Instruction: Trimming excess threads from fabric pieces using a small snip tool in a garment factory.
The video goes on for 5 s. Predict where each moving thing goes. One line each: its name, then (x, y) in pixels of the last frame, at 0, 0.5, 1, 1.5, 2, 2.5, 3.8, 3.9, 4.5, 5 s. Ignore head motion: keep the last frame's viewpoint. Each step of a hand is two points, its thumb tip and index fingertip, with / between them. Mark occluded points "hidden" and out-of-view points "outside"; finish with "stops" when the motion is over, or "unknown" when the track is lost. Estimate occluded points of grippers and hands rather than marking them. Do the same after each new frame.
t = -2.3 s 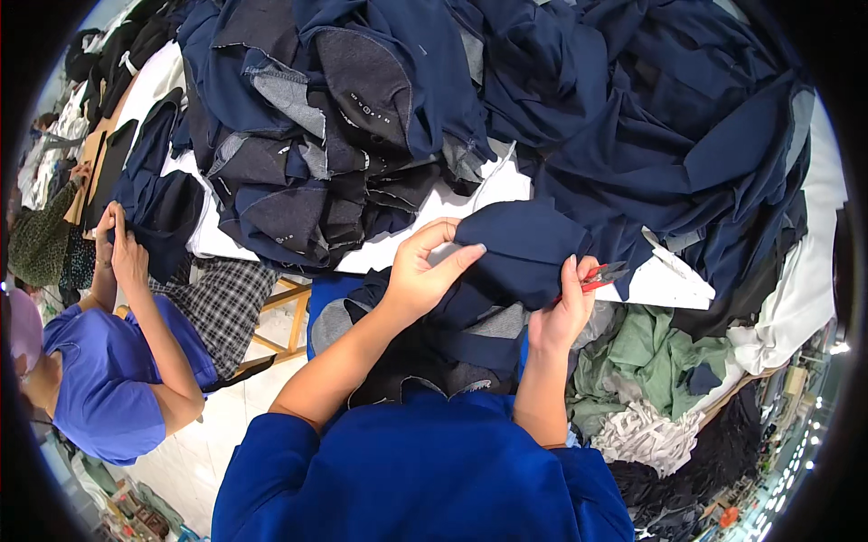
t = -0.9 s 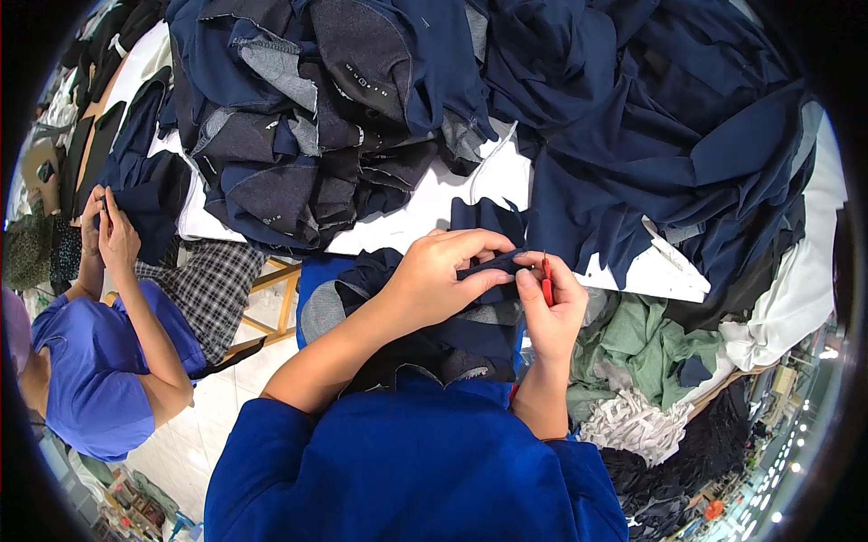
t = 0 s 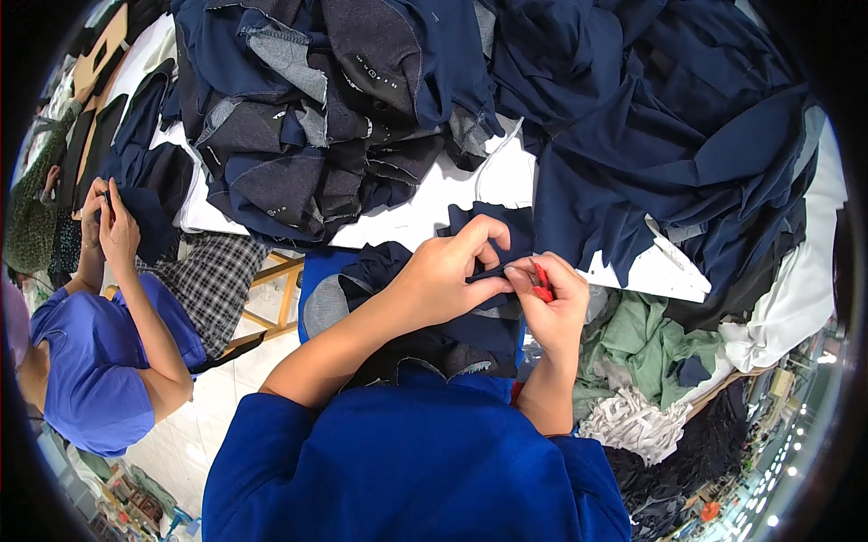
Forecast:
navy fabric garment piece: (486, 285) (490, 293) (492, 286) (491, 277) (493, 280) (491, 289) (492, 312) stops
red thread snips: (541, 285) (563, 276) (593, 281) (550, 304) (548, 305) (556, 302) (571, 297) (573, 298) (591, 316) (554, 321)
left hand: (504, 288)/(503, 237) (505, 294)/(501, 282) (489, 270)/(506, 254) (476, 273)/(509, 261) (480, 276)/(512, 268) (496, 297)/(516, 285) (502, 291)/(513, 286) (503, 290)/(512, 285) (492, 290)/(512, 277) (493, 286)/(516, 271)
right hand: (506, 279)/(512, 270) (535, 261)/(536, 262) (595, 285)/(595, 254) (545, 304)/(544, 283) (535, 307)/(541, 285) (529, 316)/(554, 268) (538, 298)/(540, 285) (539, 297)/(540, 287) (579, 322)/(617, 273) (526, 318)/(562, 287)

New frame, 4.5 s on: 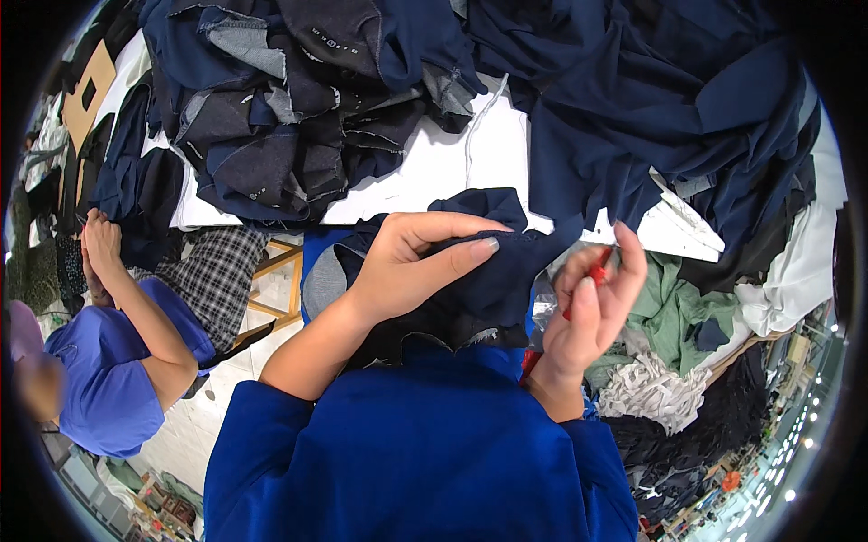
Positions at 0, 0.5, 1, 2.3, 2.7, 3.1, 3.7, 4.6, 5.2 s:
navy fabric garment piece: (488, 279) (480, 280) (477, 284) (473, 291) (473, 292) (471, 290) (470, 288) (466, 294) (466, 295)
red thread snips: (594, 274) (553, 280) (550, 277) (548, 282) (548, 280) (544, 276) (538, 278) stops
right hand: (581, 280)/(620, 224) (523, 280)/(558, 242) (524, 276)/(556, 237) (523, 280)/(557, 241) (524, 283)/(556, 243) (519, 280)/(550, 237) (515, 282)/(544, 238) (511, 280)/(538, 242) (511, 276)/(536, 242)

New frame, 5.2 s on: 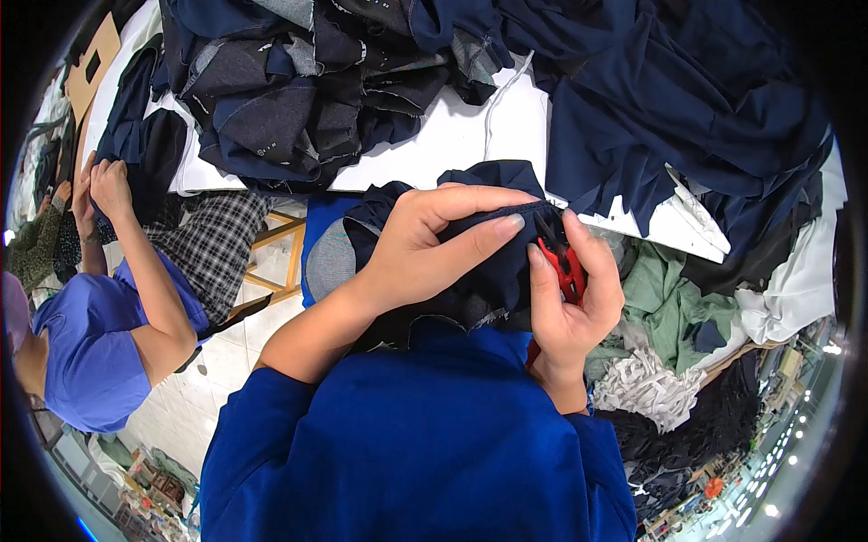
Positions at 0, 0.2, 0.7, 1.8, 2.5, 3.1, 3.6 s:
navy fabric garment piece: (491, 266) (490, 265) (490, 266) (499, 269) (490, 255) (486, 255) (483, 249)
red thread snips: (559, 255) (558, 255) (553, 257) (603, 228) (621, 255) (571, 235) (572, 226)
left hand: (506, 226)/(529, 205) (510, 221)/(526, 205) (502, 222)/(523, 205) (510, 243)/(525, 229) (503, 225)/(516, 208) (502, 224)/(509, 200) (498, 217)/(509, 192)
right hand: (536, 250)/(566, 215) (534, 254)/(560, 218) (533, 251)/(550, 224) (562, 225)/(560, 219) (573, 237)/(587, 227) (525, 218)/(529, 193) (561, 238)/(590, 180)

